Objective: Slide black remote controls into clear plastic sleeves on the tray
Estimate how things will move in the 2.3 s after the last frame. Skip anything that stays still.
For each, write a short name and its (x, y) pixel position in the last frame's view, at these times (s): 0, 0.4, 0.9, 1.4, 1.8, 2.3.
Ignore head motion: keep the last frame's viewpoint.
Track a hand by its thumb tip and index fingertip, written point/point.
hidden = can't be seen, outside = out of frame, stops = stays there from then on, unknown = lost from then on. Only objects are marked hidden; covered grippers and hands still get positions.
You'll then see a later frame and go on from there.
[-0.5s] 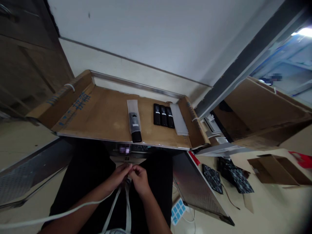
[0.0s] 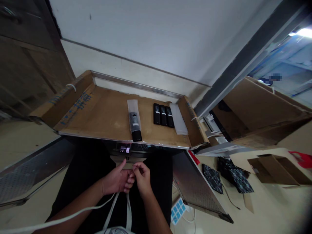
left hand: (127, 159)/(131, 177) (132, 162)/(127, 172) (125, 153)/(116, 163) (131, 117)/(122, 122) (131, 119)/(122, 124) (126, 151)/(116, 157)
right hand: (133, 166)/(133, 168) (133, 166)/(132, 171) (144, 145)/(149, 133) (136, 139)/(139, 128) (134, 136)/(138, 126) (135, 134)/(139, 126)

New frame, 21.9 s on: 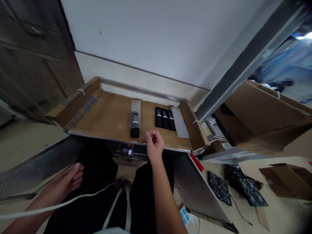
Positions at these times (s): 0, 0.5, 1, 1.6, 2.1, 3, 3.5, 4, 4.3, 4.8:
black remote control: (135, 124) (135, 124) (135, 124) (135, 124) (135, 124) (136, 118) (136, 117) (137, 114) stops
right hand: (146, 132)/(146, 136) (128, 163)/(127, 161) (127, 165)/(125, 166) (134, 165)/(131, 167) (136, 168)/(133, 163) (137, 131)/(138, 126) (138, 128)/(139, 126) (137, 126)/(138, 122) (139, 126)/(139, 124) (139, 123)/(140, 123)

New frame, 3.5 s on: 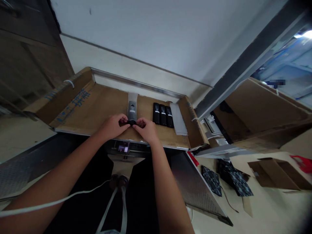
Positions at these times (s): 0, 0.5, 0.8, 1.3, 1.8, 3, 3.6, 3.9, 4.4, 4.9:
black remote control: (132, 113) (133, 110) (134, 110) (133, 108) (129, 106) (99, 98) (93, 91) stops
clear plastic sleeve: (132, 107) (134, 106) (134, 107) (133, 108) (130, 108) (95, 100) (91, 94) (87, 95) stops
left hand: (129, 125)/(128, 122) (130, 122)/(128, 119) (129, 122)/(128, 121) (131, 124)/(130, 123) (128, 119)/(126, 119) (96, 106)/(96, 96) (97, 100)/(96, 96) (104, 101)/(101, 96) (140, 108)/(131, 114) (133, 102)/(127, 108)
right hand: (134, 126)/(136, 124) (134, 123)/(135, 119) (136, 123)/(136, 121) (135, 120)/(137, 119) (134, 114)/(135, 117) (144, 125)/(144, 125) (142, 126)/(142, 127) (142, 125)/(142, 126) (154, 118)/(147, 122) (184, 135)/(184, 129)

